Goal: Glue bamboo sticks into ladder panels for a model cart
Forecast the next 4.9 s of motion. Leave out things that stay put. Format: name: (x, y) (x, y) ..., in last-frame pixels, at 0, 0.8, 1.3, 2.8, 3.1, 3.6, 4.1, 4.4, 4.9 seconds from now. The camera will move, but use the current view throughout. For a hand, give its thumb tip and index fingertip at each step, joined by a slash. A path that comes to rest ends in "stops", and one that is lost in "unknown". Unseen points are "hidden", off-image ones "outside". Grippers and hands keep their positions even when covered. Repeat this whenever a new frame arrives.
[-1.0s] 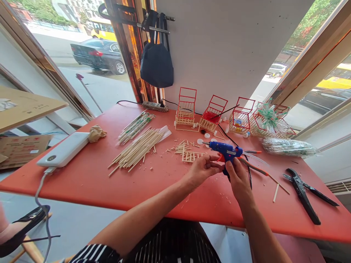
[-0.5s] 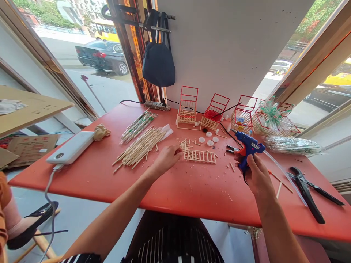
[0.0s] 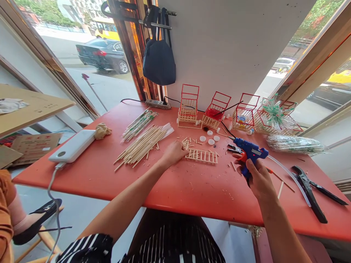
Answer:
blue hot glue gun: (250, 150) (228, 153) (219, 156) (219, 156) (219, 156) (219, 157) (223, 154) (237, 149) (231, 151)
bamboo ladder panel: (201, 156) (199, 127) (193, 130) (193, 134) (192, 133) (193, 134) (195, 133) (196, 136) (189, 157)
left hand: (185, 152)/(182, 157) (196, 138)/(188, 140) (193, 141)/(187, 144) (195, 144)/(188, 146) (193, 144)/(188, 146) (193, 145)/(188, 146) (191, 144)/(187, 146) stops
right hand: (246, 158)/(241, 156) (220, 160)/(216, 160) (216, 162)/(213, 163) (215, 162)/(216, 165) (215, 162)/(217, 165) (215, 163)/(217, 166) (219, 161)/(217, 165) (234, 156)/(228, 159) (235, 156)/(225, 161)

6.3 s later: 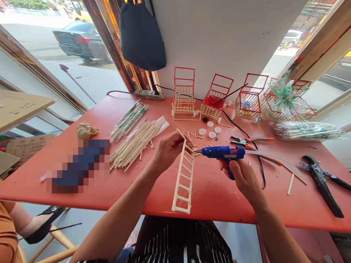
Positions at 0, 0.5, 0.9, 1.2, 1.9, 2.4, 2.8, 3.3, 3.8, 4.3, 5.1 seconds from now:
blue hot glue gun: (224, 153) (224, 154) (225, 153) (225, 154) (228, 154) (230, 153) (249, 146) (270, 142) (254, 146) (253, 148) (256, 143)
bamboo ladder panel: (184, 179) (187, 179) (187, 180) (187, 180) (183, 182) (184, 184) (209, 156) (205, 138) (207, 137) (206, 136) (200, 134)
left hand: (195, 144)/(188, 146) (194, 143)/(189, 146) (194, 144)/(189, 146) (195, 144)/(189, 146) (196, 146)/(190, 148) (201, 149)/(194, 151) (197, 144)/(189, 148) (195, 142)/(187, 145) (194, 142)/(188, 144) (193, 142)/(187, 143) (188, 139)/(182, 140)
right hand: (229, 159)/(221, 168) (230, 160)/(221, 168) (230, 159)/(223, 169) (230, 159)/(224, 170) (233, 159)/(223, 168) (235, 160)/(224, 168) (252, 152)/(238, 156) (276, 147)/(257, 152) (259, 153)/(243, 157) (258, 154)/(242, 157) (255, 151)/(247, 156)

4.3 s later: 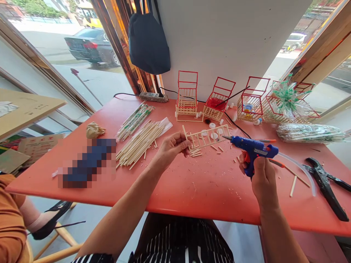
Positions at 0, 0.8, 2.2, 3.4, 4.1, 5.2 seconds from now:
blue hot glue gun: (254, 148) (257, 144) (261, 144) (262, 148) stops
bamboo ladder panel: (208, 137) (202, 134) (201, 133) (212, 148) stops
left hand: (196, 142)/(190, 143) (190, 139)/(184, 140) (190, 140)/(183, 140) (194, 144)/(191, 145) stops
right hand: (258, 154)/(244, 157) (256, 151)/(248, 156) (262, 144)/(264, 154) (226, 146)/(225, 150) stops

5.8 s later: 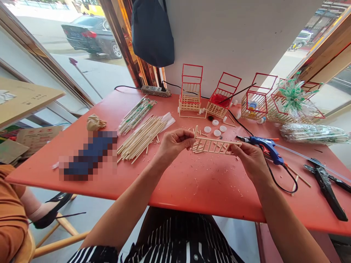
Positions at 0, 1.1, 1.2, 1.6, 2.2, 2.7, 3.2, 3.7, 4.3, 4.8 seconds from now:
bamboo ladder panel: (215, 146) (216, 145) (215, 145) (210, 151) (209, 152) (213, 147) (214, 148) (213, 146) (212, 143) (199, 141)
left hand: (199, 141)/(194, 138) (196, 140)/(196, 140) (196, 140)/(195, 140) (192, 135)/(191, 138) (192, 134)/(192, 136) (195, 136)/(193, 136) (197, 137)/(192, 136) (196, 135)/(191, 132) (213, 138)/(206, 142) (199, 136)/(199, 137)
right hand: (229, 145)/(227, 150) (230, 144)/(226, 149) (228, 144)/(226, 151) (229, 164)/(218, 159) (230, 172)/(218, 156) (225, 152)/(216, 155) (229, 152)/(222, 159) (227, 150)/(220, 157) (219, 156)/(213, 145) (218, 162)/(217, 147)

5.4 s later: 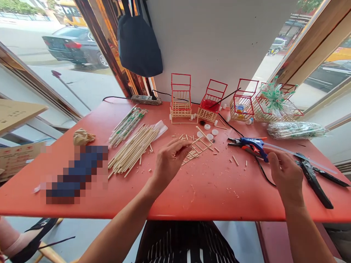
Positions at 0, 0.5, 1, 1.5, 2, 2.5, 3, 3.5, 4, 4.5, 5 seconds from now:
blue hot glue gun: (254, 145) (254, 145) (259, 141) (245, 139) (219, 149) (218, 148) (217, 149) (217, 149) (234, 142) (252, 157) (254, 161)
bamboo ladder panel: (196, 148) (196, 149) (196, 148) (191, 145) (190, 146) (191, 148) (191, 149) (190, 149) (190, 148) (198, 153) (200, 155)
left hand: (191, 146)/(195, 146) (191, 148)/(193, 148) (191, 148)/(194, 149) (186, 146)/(188, 146) (184, 148)/(187, 152) (185, 148)/(188, 154) (185, 148)/(188, 154) (185, 148)/(188, 153) (184, 147)/(189, 149) (191, 159)/(201, 160) (193, 160)/(201, 164)
right hand: (269, 153)/(263, 151) (274, 149)/(268, 155) (262, 141)/(260, 144) (242, 148)/(238, 147) (220, 155)/(216, 154) (218, 156)/(217, 153) (217, 157)/(218, 154) (217, 157)/(219, 155) (237, 149)/(231, 154) (256, 166)/(251, 175) (257, 169)/(255, 181)

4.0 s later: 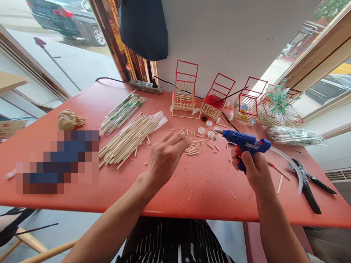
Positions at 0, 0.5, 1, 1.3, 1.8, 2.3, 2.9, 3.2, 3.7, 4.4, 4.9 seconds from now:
blue hot glue gun: (246, 143) (257, 161) (258, 164) (257, 163) (259, 164) (258, 164) (258, 165) (261, 164) (253, 164) (249, 163) (246, 162)
bamboo ladder panel: (192, 145) (202, 151) (204, 154) (203, 153) (204, 154) (203, 156) (205, 157) (206, 159) (207, 162) stops
left hand: (186, 143)/(191, 146) (194, 156)/(205, 158) (197, 158)/(205, 163) (198, 157)/(204, 162) (198, 159)/(206, 162) (201, 162)/(207, 165) (202, 164)/(210, 167) (202, 162)/(209, 164) stops
right hand: (242, 150)/(234, 154) (262, 170)/(253, 178) (263, 173)/(256, 184) (262, 172)/(256, 184) (262, 174)/(259, 184) (261, 173)/(259, 182) (261, 174)/(264, 184) (262, 174)/(266, 184) (254, 174)/(261, 181) (250, 172)/(260, 178) (248, 172)/(254, 177)

